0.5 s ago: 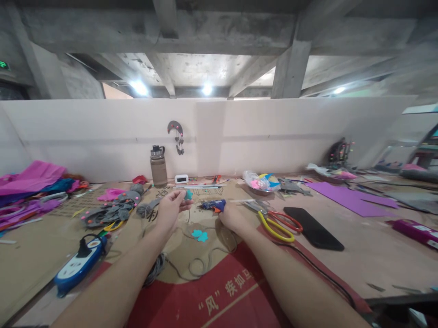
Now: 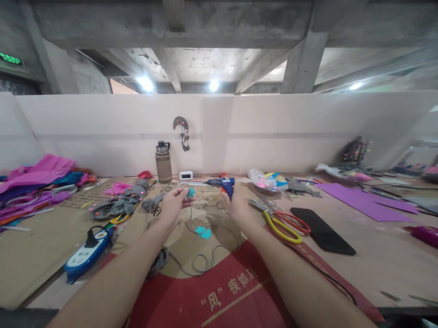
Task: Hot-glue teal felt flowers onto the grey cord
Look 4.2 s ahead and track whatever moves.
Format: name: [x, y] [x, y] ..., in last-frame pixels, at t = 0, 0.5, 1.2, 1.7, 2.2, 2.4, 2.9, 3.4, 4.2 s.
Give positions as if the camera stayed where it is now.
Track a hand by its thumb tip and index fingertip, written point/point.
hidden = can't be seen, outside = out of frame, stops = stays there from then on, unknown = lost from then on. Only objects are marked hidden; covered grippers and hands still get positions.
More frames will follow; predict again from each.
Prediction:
blue hot glue gun: [224, 184] [218, 184] [201, 194] [202, 194] [202, 194] [201, 195] [200, 195] [201, 195] [218, 196]
right hand: [226, 193]/[228, 188] [217, 192]/[217, 188] [209, 201]/[209, 195] [210, 201]/[209, 194] [210, 201]/[209, 194] [210, 202]/[209, 194] [211, 201]/[210, 194] [211, 202]/[210, 194] [221, 200]/[222, 203]

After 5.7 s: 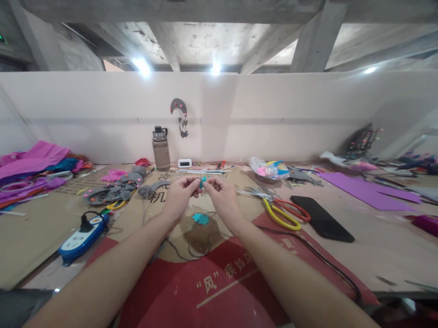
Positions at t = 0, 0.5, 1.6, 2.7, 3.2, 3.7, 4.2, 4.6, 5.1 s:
teal felt flower: [203, 181] [206, 181] [202, 187] [204, 188] [205, 187] [205, 188] stops
left hand: [201, 180]/[202, 181] [204, 183]/[204, 185] [203, 183]/[202, 184] [202, 186]/[204, 188] [203, 186]/[204, 187] [203, 188]/[204, 188] [204, 187]/[204, 189] stops

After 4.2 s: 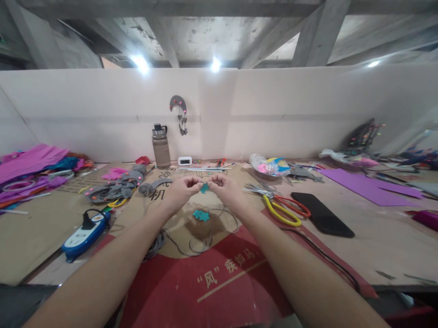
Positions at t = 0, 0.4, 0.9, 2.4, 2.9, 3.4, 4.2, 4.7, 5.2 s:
teal felt flower: [204, 188] [205, 188] [206, 189] [212, 176] [203, 185] [199, 186] [203, 189] [202, 186] [204, 185]
grey cord: [190, 255] [189, 255] [189, 255] [197, 244] [211, 225] [211, 227] [185, 247] stops
right hand: [208, 183]/[208, 184] [208, 181]/[210, 185] [208, 183]/[209, 185] [217, 171]/[218, 176] [209, 178]/[210, 184] [208, 180]/[210, 182] [208, 187]/[205, 189] [209, 184]/[206, 182] [208, 183]/[208, 186]

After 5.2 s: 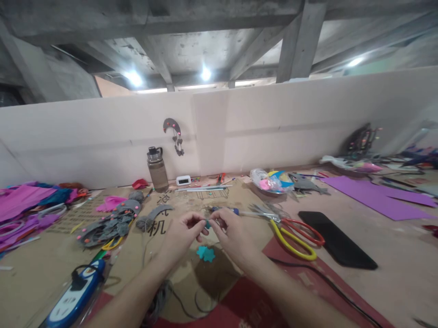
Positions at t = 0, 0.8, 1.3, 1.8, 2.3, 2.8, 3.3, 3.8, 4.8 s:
teal felt flower: [207, 224] [205, 219] [190, 208] [185, 207] stops
blue hot glue gun: [232, 211] [232, 211] [232, 211] [226, 217] [224, 198] [206, 215] stops
left hand: [207, 221]/[207, 222] [204, 216]/[203, 219] [188, 205]/[186, 206] [184, 204]/[183, 204] stops
right hand: [212, 221]/[212, 226] [213, 221]/[211, 216] [204, 238]/[202, 247] [231, 225]/[230, 222] [224, 214]/[222, 208] [209, 225]/[206, 221] [207, 226]/[205, 220] [207, 227]/[204, 216] [206, 228]/[204, 216]

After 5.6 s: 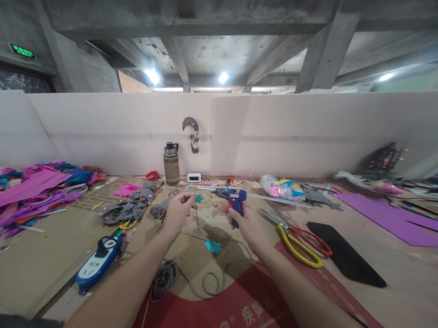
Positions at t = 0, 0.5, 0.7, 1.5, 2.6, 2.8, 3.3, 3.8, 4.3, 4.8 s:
teal felt flower: [198, 198] [203, 201] [206, 206] [214, 208] [217, 212] [217, 210] [216, 213] [215, 213] [214, 208] [206, 199]
blue hot glue gun: [234, 198] [235, 213] [248, 214] [248, 214] [248, 214] [248, 214] [248, 214] [248, 214] [248, 214] [235, 212]
left hand: [197, 196]/[196, 197] [200, 202]/[202, 202] [205, 206]/[208, 207] [212, 207]/[213, 207] [217, 211]/[217, 212] [217, 212]/[217, 212] [218, 211]/[216, 214] [216, 209]/[215, 212] [211, 205]/[210, 208] [201, 197]/[201, 199]
right hand: [231, 208]/[229, 209] [236, 210]/[240, 214] [219, 211]/[223, 211] [216, 211]/[216, 214] [221, 208]/[221, 214] [221, 209]/[221, 215] [220, 210]/[220, 216] [219, 210]/[220, 218] [218, 211]/[217, 219] [238, 209]/[242, 211]

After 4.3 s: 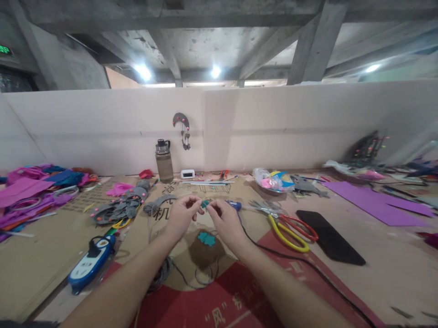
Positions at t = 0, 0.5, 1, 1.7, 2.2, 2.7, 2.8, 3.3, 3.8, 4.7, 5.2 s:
teal felt flower: [205, 203] [197, 195] [195, 194] [189, 192] [191, 194] [191, 194] [191, 194] [191, 193] [190, 192] [201, 199] [203, 202]
blue hot glue gun: [234, 206] [227, 206] [229, 205] [214, 195] [211, 199] [210, 199] [211, 199] [210, 199] [226, 193] [236, 209] [236, 209]
left hand: [202, 200]/[202, 203] [192, 193]/[193, 195] [189, 192]/[191, 193] [185, 189]/[185, 192] [188, 191]/[188, 193] [188, 191]/[189, 193] [188, 191]/[189, 193] [187, 191]/[189, 193] [186, 190]/[186, 192] [197, 200]/[199, 199] [202, 200]/[202, 202]
right hand: [209, 206]/[208, 213] [229, 203]/[233, 204] [231, 213]/[232, 212] [215, 209]/[212, 203] [214, 211]/[210, 205] [213, 211]/[210, 203] [212, 211]/[210, 203] [213, 211]/[210, 203] [225, 204]/[226, 205] [204, 203]/[206, 201] [207, 201]/[207, 203]

